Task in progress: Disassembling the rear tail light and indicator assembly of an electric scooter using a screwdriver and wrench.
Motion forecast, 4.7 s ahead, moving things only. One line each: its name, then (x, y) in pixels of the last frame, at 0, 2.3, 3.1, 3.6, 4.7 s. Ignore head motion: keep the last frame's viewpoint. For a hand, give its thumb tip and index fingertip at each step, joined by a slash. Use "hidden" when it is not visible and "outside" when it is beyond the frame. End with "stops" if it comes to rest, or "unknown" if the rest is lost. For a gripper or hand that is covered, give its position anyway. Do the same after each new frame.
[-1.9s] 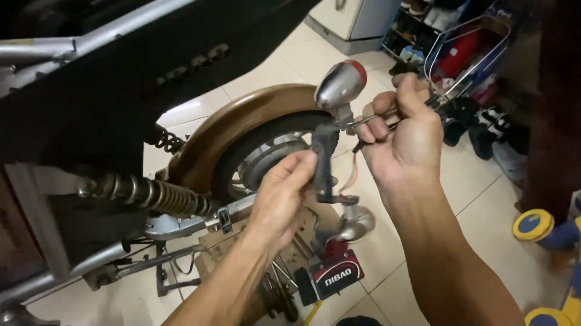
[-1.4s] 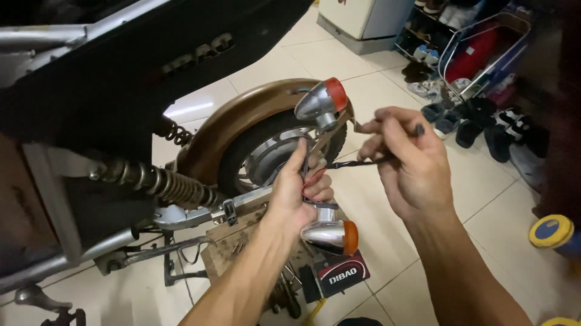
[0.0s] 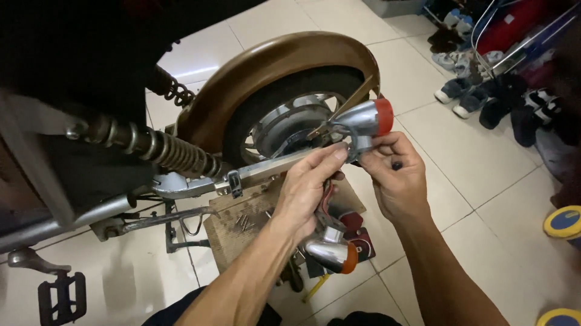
chrome turn signal assembly with bracket and wires: (338, 186) (238, 185) (239, 218) (214, 239) outside
left hand: (346, 152)/(342, 147) outside outside unknown
right hand: (359, 152)/(368, 139) (241, 213)/(223, 163) (238, 239)/(244, 217) (225, 265)/(213, 223) unknown

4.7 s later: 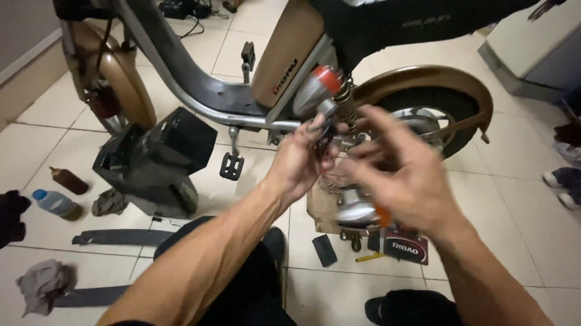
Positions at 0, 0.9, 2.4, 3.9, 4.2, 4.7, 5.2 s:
chrome turn signal assembly with bracket and wires: (334, 145) (311, 158) (305, 147) (326, 159) (320, 157) (325, 156) (326, 155)
long screwdriver with yellow-green handle: (356, 235) (356, 235) (352, 232) (380, 190) (386, 194) (380, 195) (381, 196)
left hand: (320, 120)/(329, 126) (305, 109)/(326, 114) (299, 120)/(316, 129) (320, 120)/(328, 126) (329, 140)/(327, 121) (326, 134)/(333, 121) (309, 114)/(333, 117)
right hand: (343, 172)/(353, 113) (357, 188)/(359, 189) (349, 249)/(357, 241) (404, 212)/(388, 211) (409, 214)/(395, 214) (406, 216)/(392, 215) (406, 216)/(390, 215)

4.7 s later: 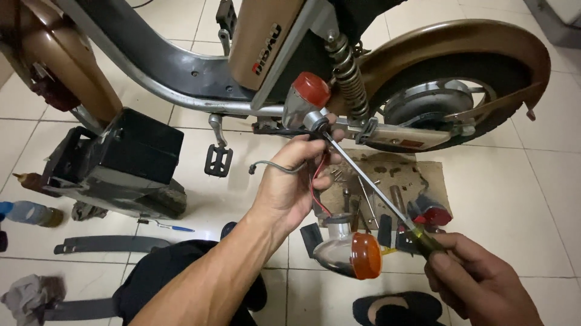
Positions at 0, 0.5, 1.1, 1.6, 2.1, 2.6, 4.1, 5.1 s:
chrome turn signal assembly with bracket and wires: (322, 177) (324, 178) (320, 183) (316, 184) (318, 187) (316, 180) (304, 177) (304, 177)
long screwdriver with yellow-green handle: (399, 216) (401, 217) (392, 222) (390, 223) (388, 223) (386, 225) (374, 223) (377, 221)
left hand: (322, 148)/(334, 122) (295, 120)/(334, 118) (297, 120)/(328, 117) (256, 105)/(306, 115) (263, 107)/(312, 116) (271, 105)/(310, 108) (273, 99)/(279, 97) (274, 97)/(290, 96)
right hand: (436, 253)/(416, 246) (436, 253)/(412, 246) (433, 258)/(411, 250) (431, 260)/(410, 252) (429, 261)/(405, 259) (424, 262)/(395, 263) (402, 280)/(402, 243) (416, 264)/(394, 233)

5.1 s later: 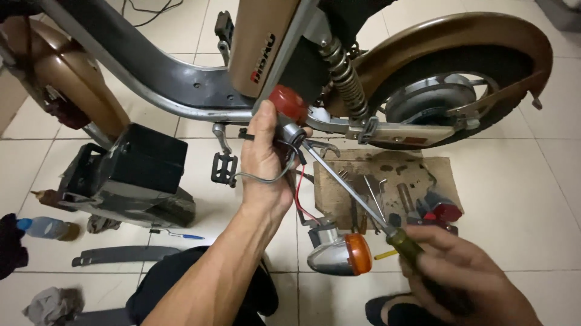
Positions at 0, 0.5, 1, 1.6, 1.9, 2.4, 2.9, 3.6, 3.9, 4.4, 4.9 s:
long screwdriver with yellow-green handle: (379, 221) (383, 220) (383, 221) (378, 221) (389, 216) (390, 215) (391, 213) (390, 219) (390, 221) (383, 222) (384, 224)
left hand: (266, 106)/(284, 103) (270, 105)/(284, 104) (271, 106)/(283, 106) (265, 103)/(284, 99) (274, 109)/(270, 100) (270, 105)/(271, 96) (270, 104)/(277, 99) (266, 104)/(272, 100) (266, 103)/(270, 98) (267, 104)/(270, 99) (281, 108)/(280, 97)
right hand: (420, 263)/(397, 232) (410, 269)/(404, 228) (405, 266)/(407, 229) (416, 246)/(403, 226) (407, 247)/(417, 223) (407, 258)/(412, 221) (414, 262)/(411, 230) (414, 260)/(416, 226) (422, 253)/(410, 238) (416, 261)/(397, 251) (411, 261)/(396, 255)

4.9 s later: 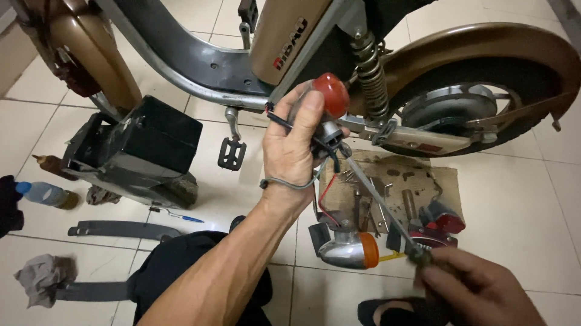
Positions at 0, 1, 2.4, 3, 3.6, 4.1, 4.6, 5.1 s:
long screwdriver with yellow-green handle: (399, 229) (398, 227) (404, 237) (413, 221) (410, 228) (410, 227) (407, 229) (400, 237)
left hand: (317, 97)/(312, 86) (313, 96)/(306, 88) (319, 102)/(315, 89) (302, 97)/(302, 94) (301, 94)/(303, 94) (309, 96)/(309, 94) (319, 101)/(315, 89) (320, 104)/(316, 91)
right hand: (425, 270)/(408, 261) (411, 274)/(419, 235) (426, 272)/(421, 272) (435, 275)/(439, 240) (429, 276)/(431, 236) (424, 266)/(438, 236) (416, 272)/(435, 258) (397, 266)/(412, 260)

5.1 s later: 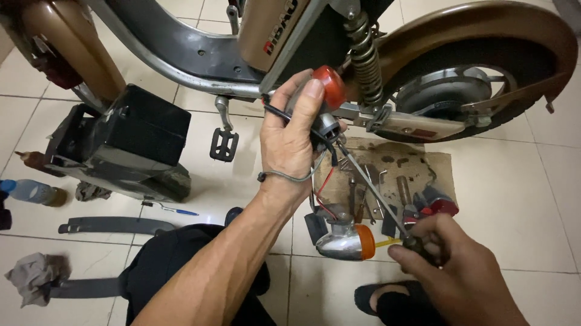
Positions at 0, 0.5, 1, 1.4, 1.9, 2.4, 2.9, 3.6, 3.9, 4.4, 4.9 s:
chrome turn signal assembly with bracket and wires: (322, 165) (318, 163) (314, 162) (317, 161) (322, 166) (327, 176) (333, 179) (336, 179) (338, 176) (342, 173) (340, 167)
long screwdriver with yellow-green handle: (398, 224) (394, 214) (388, 208) (394, 211) (395, 209) (403, 212) (394, 182) (400, 182) (401, 170) stops
small metal screw: (339, 142) (333, 138) (331, 139) (334, 138) (340, 148) (344, 154) (348, 161) hidden hidden hidden (354, 169)
left hand: (314, 88)/(309, 75) (306, 84)/(302, 73) (306, 85)/(299, 72) (305, 85)/(301, 73) (313, 90)/(307, 79) (314, 93)/(313, 88) (328, 102)/(324, 92) (332, 106)/(330, 94) (338, 106)/(333, 93) (341, 108)/(335, 93) (335, 104)/(329, 90)
right hand: (395, 253)/(410, 246) (398, 225)/(388, 231) (392, 209)/(374, 219) (378, 213)/(397, 224) (374, 207)/(381, 216) (384, 205)/(379, 212) (354, 163)/(340, 171) (352, 167)/(349, 169) (356, 164)/(355, 175) (355, 169)/(356, 172) (356, 181)/(359, 178)

